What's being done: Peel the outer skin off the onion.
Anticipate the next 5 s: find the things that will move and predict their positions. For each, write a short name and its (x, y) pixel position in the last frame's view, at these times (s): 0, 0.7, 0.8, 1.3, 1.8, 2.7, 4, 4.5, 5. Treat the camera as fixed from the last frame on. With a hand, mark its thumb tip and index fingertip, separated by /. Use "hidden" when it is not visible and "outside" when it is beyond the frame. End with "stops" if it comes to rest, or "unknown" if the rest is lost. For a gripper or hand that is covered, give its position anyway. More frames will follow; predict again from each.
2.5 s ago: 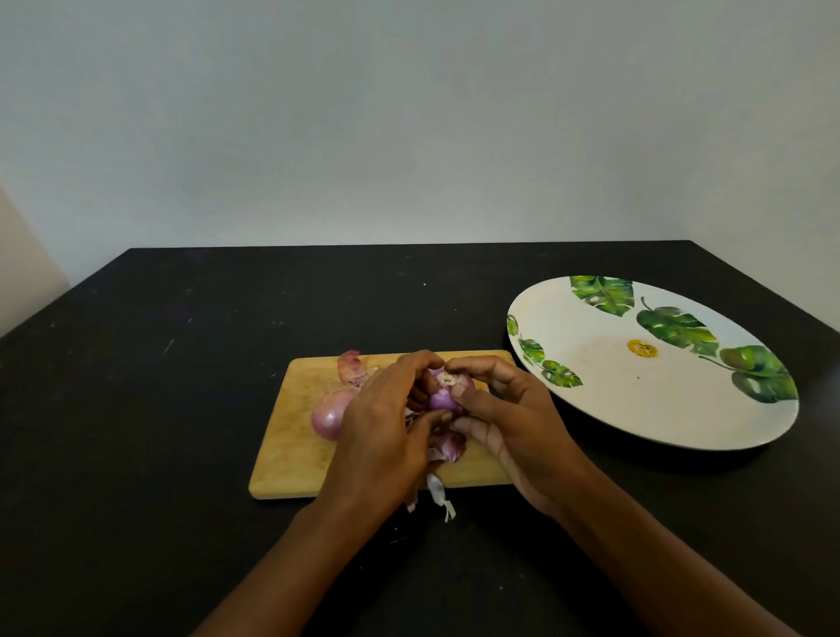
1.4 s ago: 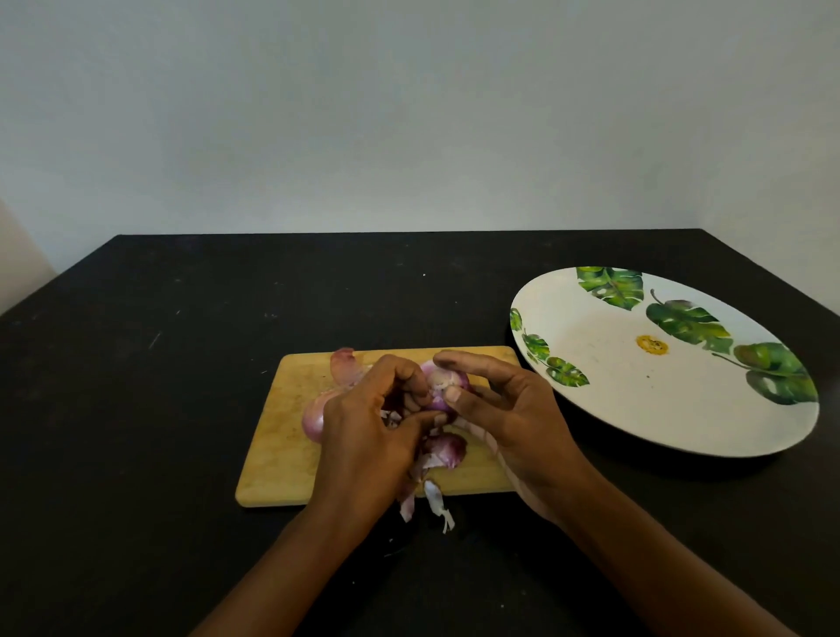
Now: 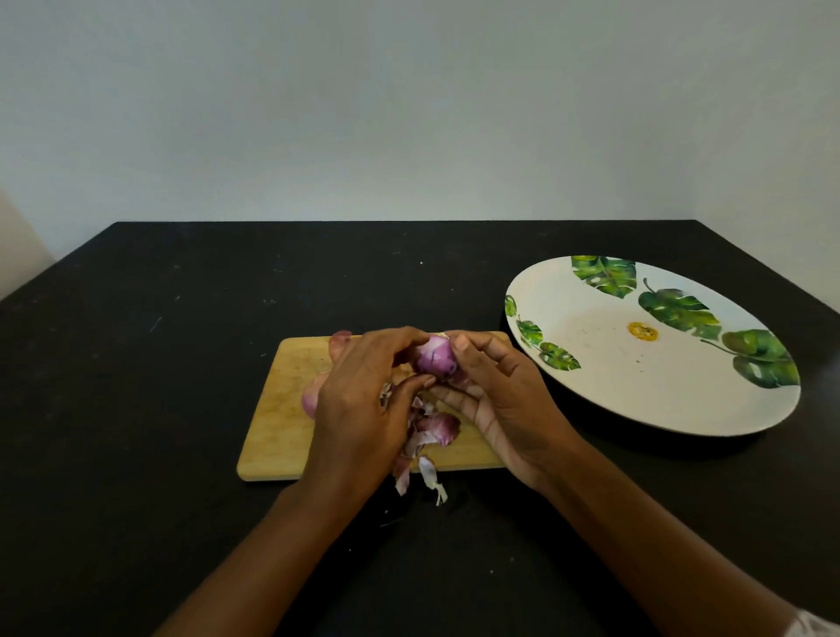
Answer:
small red onion: (437, 356) (442, 359) (442, 359) (446, 356) (454, 345) (439, 354) (443, 359) stops
left hand: (425, 365)/(425, 326) (427, 377)/(432, 340) (430, 370)/(429, 338) (418, 368)/(429, 317) (403, 345)/(400, 310) (430, 375)/(422, 328) (444, 387)/(423, 327) (431, 386)/(430, 328) (435, 388)/(430, 350)
right hand: (455, 341)/(437, 337) (457, 339)/(432, 348) (459, 339)/(433, 346) (458, 327)/(423, 336) (478, 327)/(444, 328) (453, 344)/(435, 332) (434, 366)/(439, 332) (429, 368)/(438, 334) (427, 370)/(436, 335)

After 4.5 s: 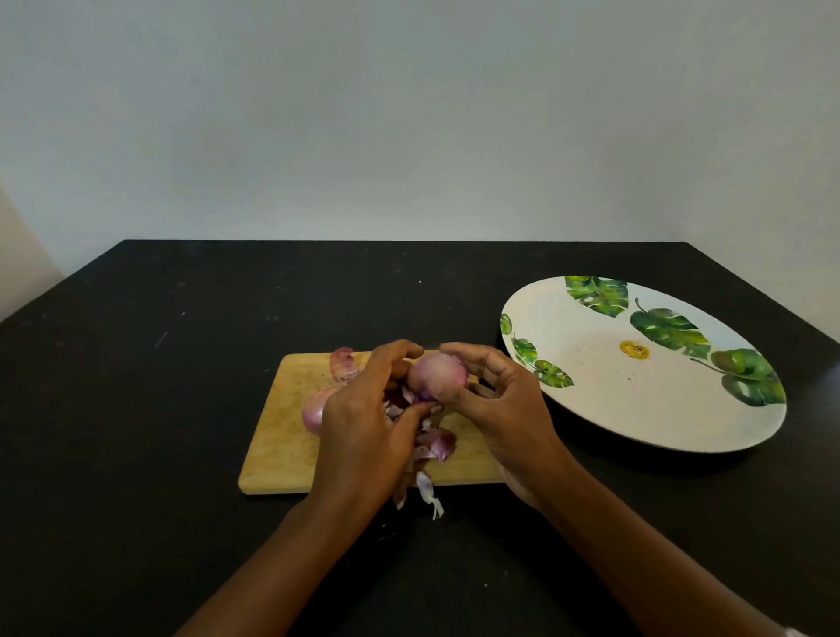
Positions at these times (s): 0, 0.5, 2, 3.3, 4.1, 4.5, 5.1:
left hand: (429, 402)/(428, 346) (433, 403)/(429, 367) (418, 383)/(434, 364) (424, 392)/(438, 347) (404, 386)/(409, 342) (428, 389)/(427, 350) (419, 398)/(427, 354)
right hand: (427, 384)/(436, 351) (425, 386)/(434, 352) (438, 372)/(436, 349) (444, 367)/(434, 362) (442, 375)/(443, 337) (441, 366)/(439, 336) (440, 380)/(435, 340)

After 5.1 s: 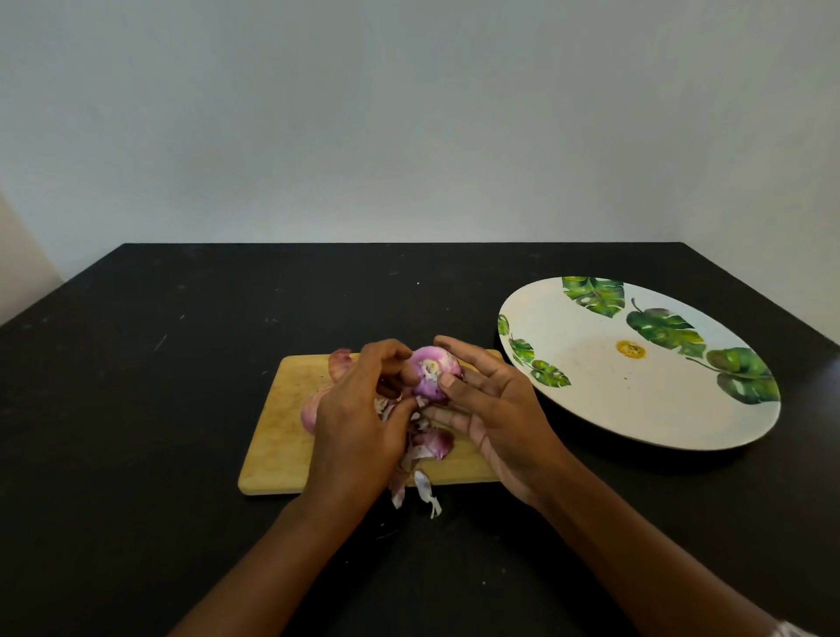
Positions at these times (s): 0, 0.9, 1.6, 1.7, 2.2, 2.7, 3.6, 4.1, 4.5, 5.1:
small red onion: (433, 372) (436, 374) (437, 374) (439, 372) (451, 354) (458, 355) (438, 370) (437, 371) (442, 372) (445, 363)
left hand: (417, 398)/(424, 355) (422, 400)/(427, 358) (421, 390)/(427, 367) (424, 385)/(421, 367) (396, 373)/(403, 362) (428, 384)/(423, 352) (438, 391)/(433, 341) (422, 389)/(432, 353) (423, 389)/(431, 365) (385, 382)/(417, 362)
right hand: (437, 380)/(432, 341) (430, 384)/(430, 345) (432, 373)/(428, 346) (438, 365)/(427, 346) (473, 336)/(443, 347) (483, 333)/(435, 354) (439, 372)/(433, 347) (427, 379)/(436, 345) (439, 366)/(442, 350) (461, 357)/(446, 349)

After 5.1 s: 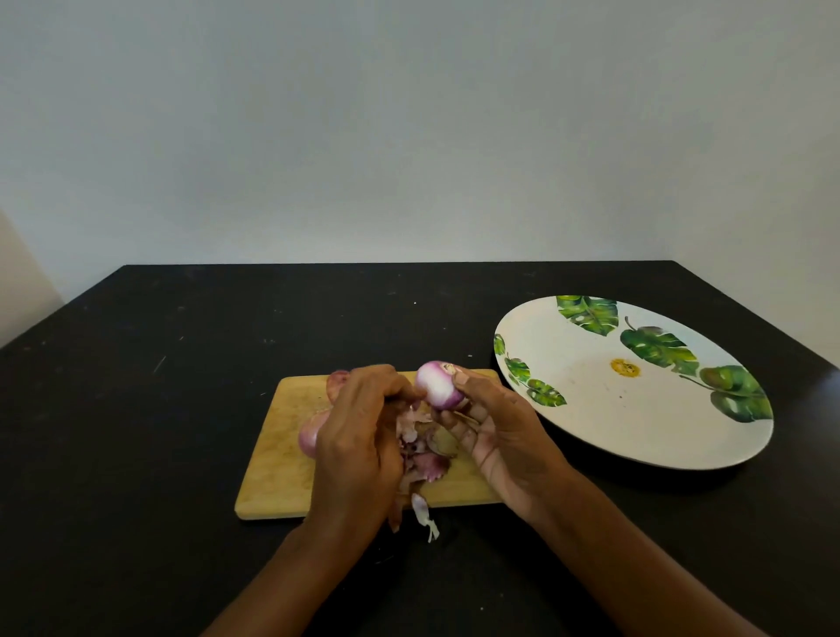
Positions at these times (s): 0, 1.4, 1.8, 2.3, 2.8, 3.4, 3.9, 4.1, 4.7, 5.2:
left hand: (382, 404)/(414, 385) (428, 417)/(425, 366) (422, 420)/(426, 366) (419, 424)/(412, 358) (414, 424)/(421, 374) (417, 422)/(404, 358) (417, 421)/(413, 364) (420, 418)/(414, 362) (439, 434)/(427, 431) (441, 438)/(429, 395)
right hand: (457, 378)/(442, 370) (428, 402)/(428, 366) (422, 409)/(431, 369) (424, 411)/(430, 369) (420, 412)/(430, 370) (424, 412)/(436, 368) (422, 415)/(437, 370) (423, 413)/(437, 370) (423, 408)/(425, 380) (427, 402)/(417, 380)

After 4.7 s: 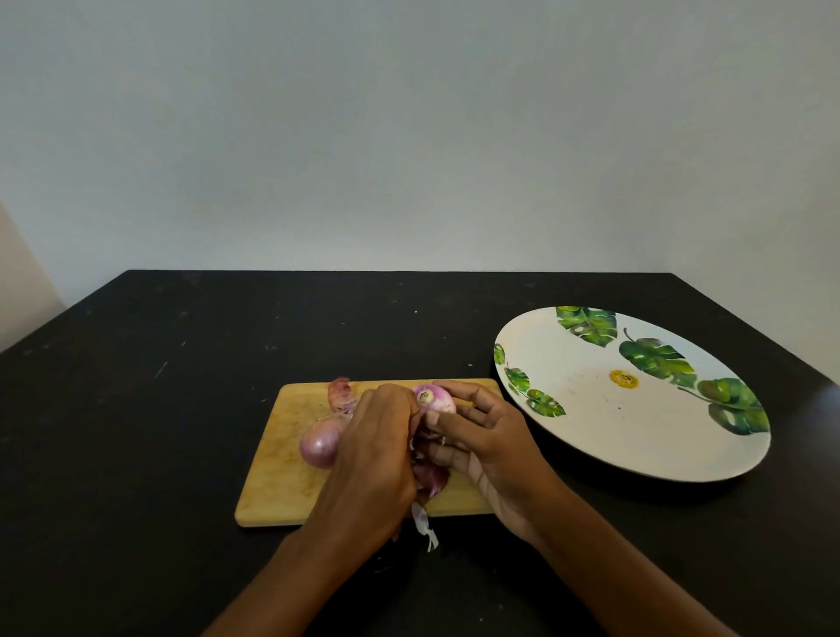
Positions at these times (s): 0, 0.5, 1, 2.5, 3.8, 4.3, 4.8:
small red onion: (432, 406) (433, 406) (438, 402) (454, 387) (433, 404) (435, 409) (441, 411)
left hand: (440, 443)/(428, 440) (442, 447)/(431, 404) (423, 417)/(425, 384) (386, 410)/(404, 384) (424, 426)/(434, 428) (430, 437)/(428, 435) (443, 447)/(439, 420)
right hand: (425, 417)/(426, 389) (429, 412)/(419, 389) (427, 409)/(438, 384) (469, 387)/(447, 378) (438, 400)/(425, 379) (423, 413)/(425, 386) (429, 410)/(414, 399)

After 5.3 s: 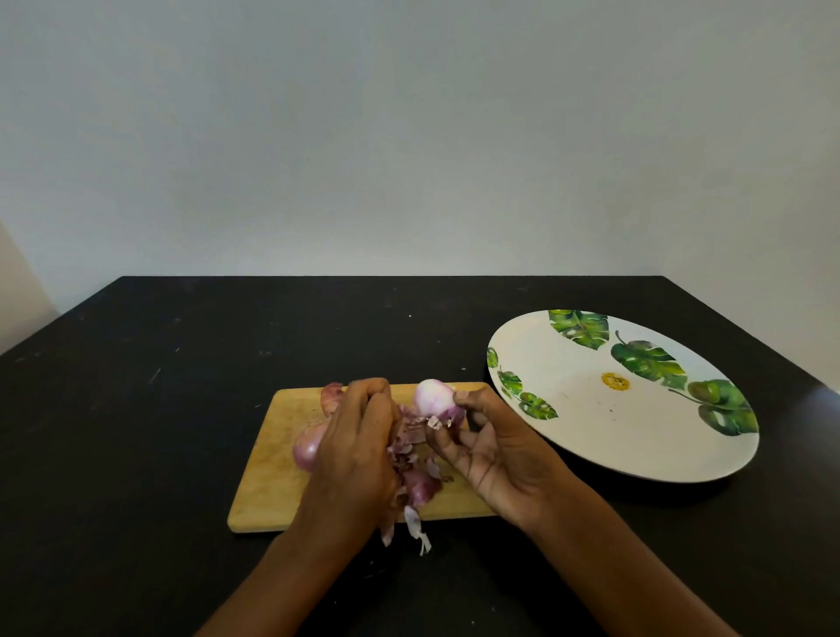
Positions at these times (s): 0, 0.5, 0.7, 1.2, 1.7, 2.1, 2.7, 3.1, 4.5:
small red onion: (438, 402) (441, 393) (436, 397) (449, 391) (437, 405) (439, 409) (443, 422) (440, 427) (435, 427)
left hand: (401, 433)/(397, 407) (382, 410)/(390, 395) (406, 407)/(404, 368) (406, 414)/(410, 398) (422, 415)/(419, 379) (430, 427)/(428, 383) (431, 425)/(440, 380) (435, 451)/(448, 395) (424, 442)/(437, 408)
right hand: (448, 401)/(433, 395) (456, 379)/(425, 393) (448, 382)/(423, 394) (466, 370)/(429, 390) (440, 403)/(421, 400) (449, 386)/(420, 393) (430, 423)/(425, 425) (427, 431)/(410, 414) (424, 427)/(415, 398)

